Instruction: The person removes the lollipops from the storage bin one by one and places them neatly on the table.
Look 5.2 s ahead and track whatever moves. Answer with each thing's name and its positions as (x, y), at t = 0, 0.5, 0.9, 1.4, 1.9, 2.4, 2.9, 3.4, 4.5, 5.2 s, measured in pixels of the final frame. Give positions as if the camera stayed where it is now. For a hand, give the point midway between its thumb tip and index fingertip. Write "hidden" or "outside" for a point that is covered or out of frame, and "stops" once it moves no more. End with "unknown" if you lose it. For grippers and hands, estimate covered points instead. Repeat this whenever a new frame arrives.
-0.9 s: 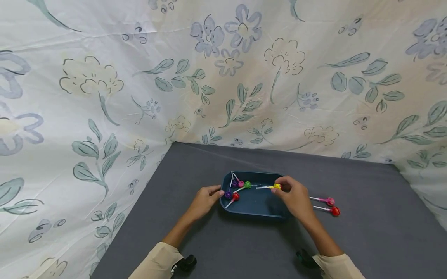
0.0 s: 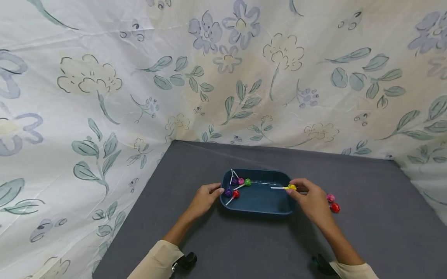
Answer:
yellow lollipop: (288, 188) (300, 191) (309, 194) (323, 198) (329, 204) (334, 212) stops
right hand: (291, 187) (303, 191) (311, 194) (324, 199) (332, 205) (338, 211) (340, 212) (338, 207) (310, 190) (290, 183)

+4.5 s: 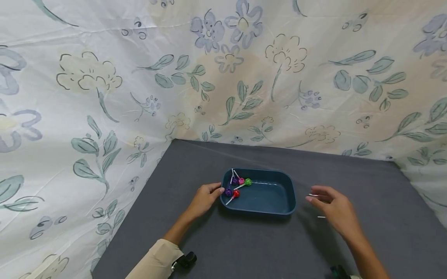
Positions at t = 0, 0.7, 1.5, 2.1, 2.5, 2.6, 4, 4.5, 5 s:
right hand: (310, 192) (290, 185) (275, 183) (262, 182) (254, 183) (251, 184) (237, 194) (236, 198) (240, 198)

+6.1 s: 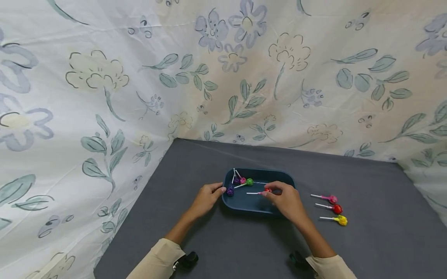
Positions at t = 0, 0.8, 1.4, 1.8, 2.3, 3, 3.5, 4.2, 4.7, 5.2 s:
red lollipop: (263, 193) (290, 198) (308, 207) (324, 212) (335, 219) (344, 228) stops
right hand: (266, 191) (291, 195) (309, 204) (325, 208) (336, 215) (347, 225) (348, 227) (349, 227) (350, 220) (330, 208)

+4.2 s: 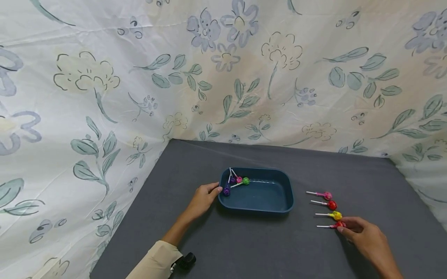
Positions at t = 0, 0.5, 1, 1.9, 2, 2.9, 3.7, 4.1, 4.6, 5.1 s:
right hand: (343, 224) (344, 217) (325, 206) (295, 193) (292, 192) (268, 181) (258, 177) (254, 174) (249, 174) (246, 176)

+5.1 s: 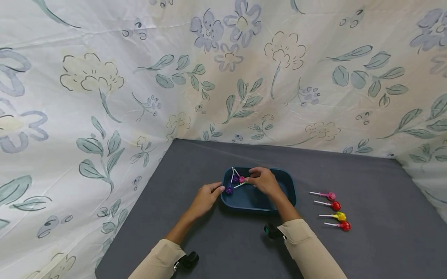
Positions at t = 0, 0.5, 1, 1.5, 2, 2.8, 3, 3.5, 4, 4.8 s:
green lollipop: (245, 183) (245, 183) (246, 186) (247, 187) (252, 185) (267, 184) (271, 184) (284, 184) (295, 186) (318, 190)
right hand: (249, 176) (248, 179) (249, 184) (249, 185) (255, 184) (269, 183) (273, 183) (285, 182) (297, 184) (321, 188)

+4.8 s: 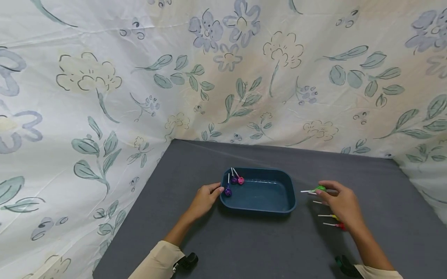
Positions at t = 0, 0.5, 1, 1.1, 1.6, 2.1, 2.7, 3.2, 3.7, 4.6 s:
green lollipop: (317, 190) (337, 185) (349, 189) (351, 190) (356, 192) (356, 192) (355, 191) stops
right hand: (320, 188) (337, 185) (351, 188) (354, 189) (360, 192) (361, 192) (362, 190) (357, 183) (337, 177) (306, 174)

